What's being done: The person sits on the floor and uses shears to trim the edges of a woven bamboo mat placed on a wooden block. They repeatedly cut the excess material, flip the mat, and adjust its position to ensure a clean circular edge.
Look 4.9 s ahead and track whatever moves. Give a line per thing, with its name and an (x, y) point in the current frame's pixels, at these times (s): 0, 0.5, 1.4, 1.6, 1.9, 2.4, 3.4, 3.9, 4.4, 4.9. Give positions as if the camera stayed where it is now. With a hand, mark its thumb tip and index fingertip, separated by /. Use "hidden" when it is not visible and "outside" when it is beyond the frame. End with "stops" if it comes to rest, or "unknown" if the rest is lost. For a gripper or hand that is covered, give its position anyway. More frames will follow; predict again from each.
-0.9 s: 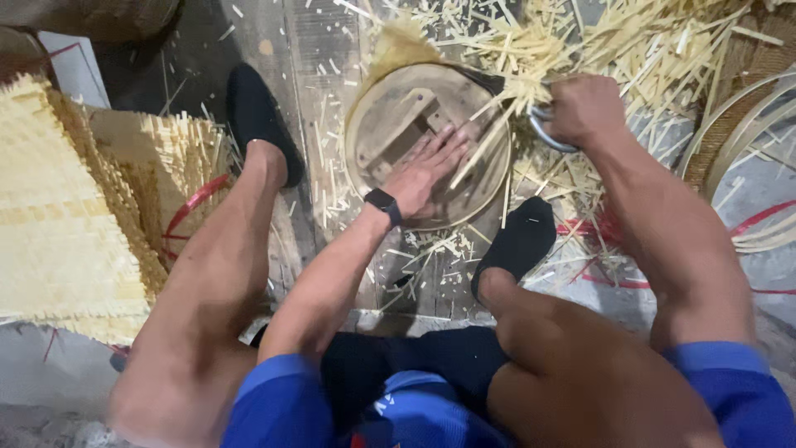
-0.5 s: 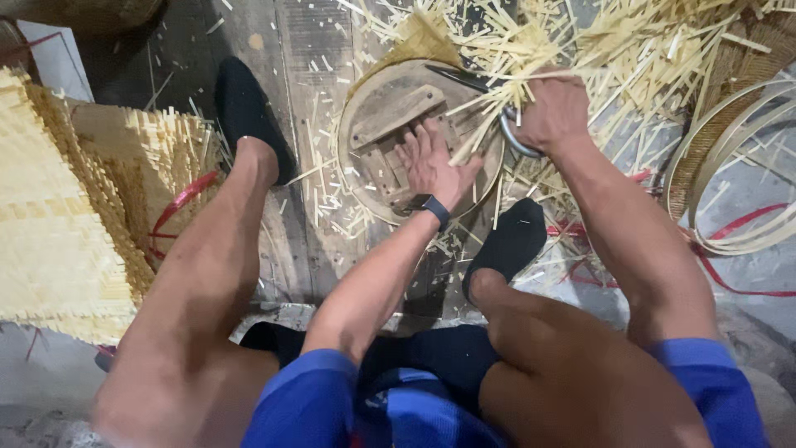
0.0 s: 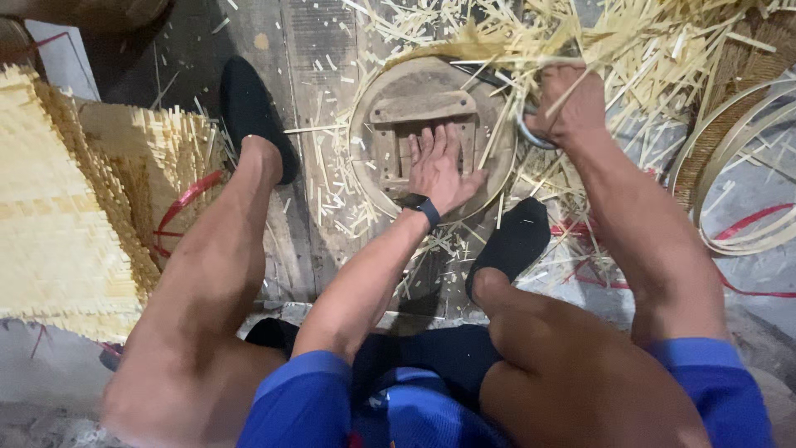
large metal shears: (520, 92) (540, 103) (530, 98) (650, 39) (628, 81) (621, 92) stops
round wooden block: (430, 137) (437, 142) (436, 149) (439, 147) (440, 148) (436, 151) (450, 134) (443, 140) (469, 125) (525, 199)
round woven bamboo tray: (430, 137) (437, 143) (436, 149) (439, 147) (437, 148) (435, 150) (450, 134) (443, 140) (438, 99) (402, 47)
left hand: (479, 176)/(448, 125) (459, 203)/(459, 139) (429, 218)/(464, 165) (447, 210)/(467, 163) (464, 77)/(461, 65) (469, 75)/(461, 63) (413, 206)/(410, 210) (412, 204)/(411, 202) (401, 168)/(372, 128) (389, 126)/(390, 118)
right hand: (547, 107)/(558, 106) (544, 115)/(572, 109) (549, 108)/(566, 100) (620, 54)/(637, 73) (592, 123)/(615, 109) (505, 145)/(512, 149) (522, 175)/(526, 173) (500, 167)/(519, 154) (507, 129)/(461, 102) (560, 101)/(512, 84)

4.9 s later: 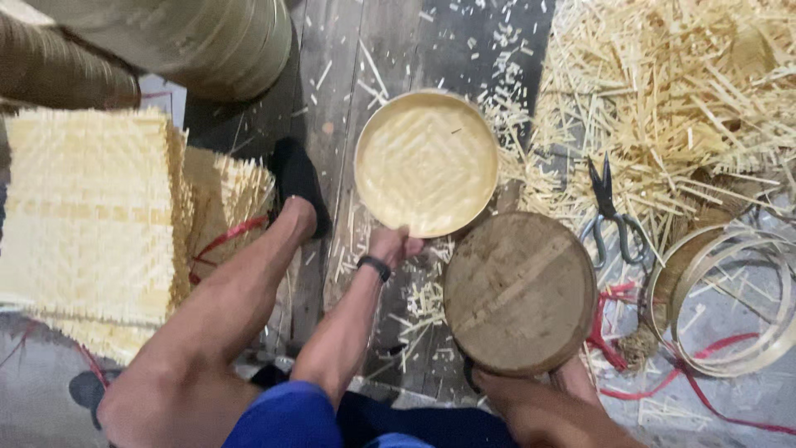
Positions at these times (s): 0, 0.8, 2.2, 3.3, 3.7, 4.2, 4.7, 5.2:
round wooden block: (519, 294) (452, 202) (440, 193) (440, 193) (440, 193) (440, 193) hidden hidden
square woven bamboo mat: (87, 212) (67, 209) (57, 238) (442, 209) (438, 204) (453, 201) (422, 195) (413, 188)
thin bamboo hoop: hidden hidden hidden hidden hidden hidden (732, 304) (757, 317)
left hand: (406, 219)/(407, 212) (176, 210)/(125, 200) (94, 213)/(95, 212) (368, 216)/(358, 212) (370, 215)/(359, 214) (388, 228)/(381, 225) (363, 214)/(349, 210) (355, 212)/(326, 187)
right hand: (550, 221)/(513, 203) (510, 243)/(495, 236) (496, 266)/(489, 268) (500, 242)/(514, 231) (429, 249)/(436, 216) (432, 248)/(434, 215) (625, 260)/(662, 256) (744, 356)/(743, 354)

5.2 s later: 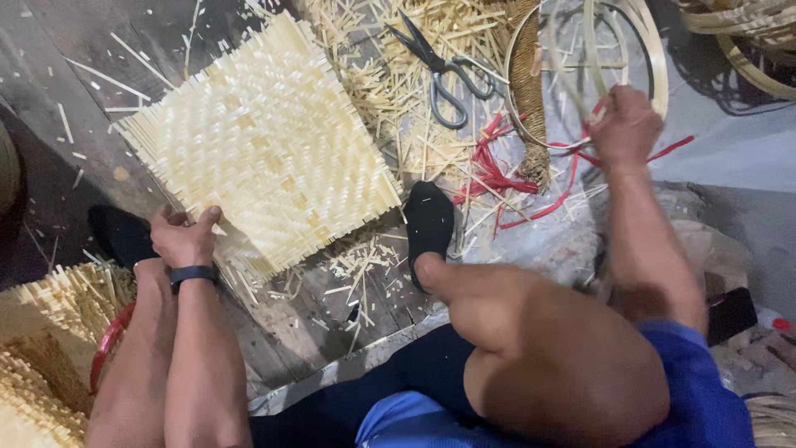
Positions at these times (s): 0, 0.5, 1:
square woven bamboo mat: (261, 147) (274, 171) (274, 171)
thin bamboo hoop: (603, 62) (454, 74) (273, 213)
left hand: (215, 212)/(165, 208) (225, 141)/(215, 105) (118, 223)/(159, 191)
right hand: (612, 104)/(610, 103) outside/(684, 51) (385, 31)/(419, 67)

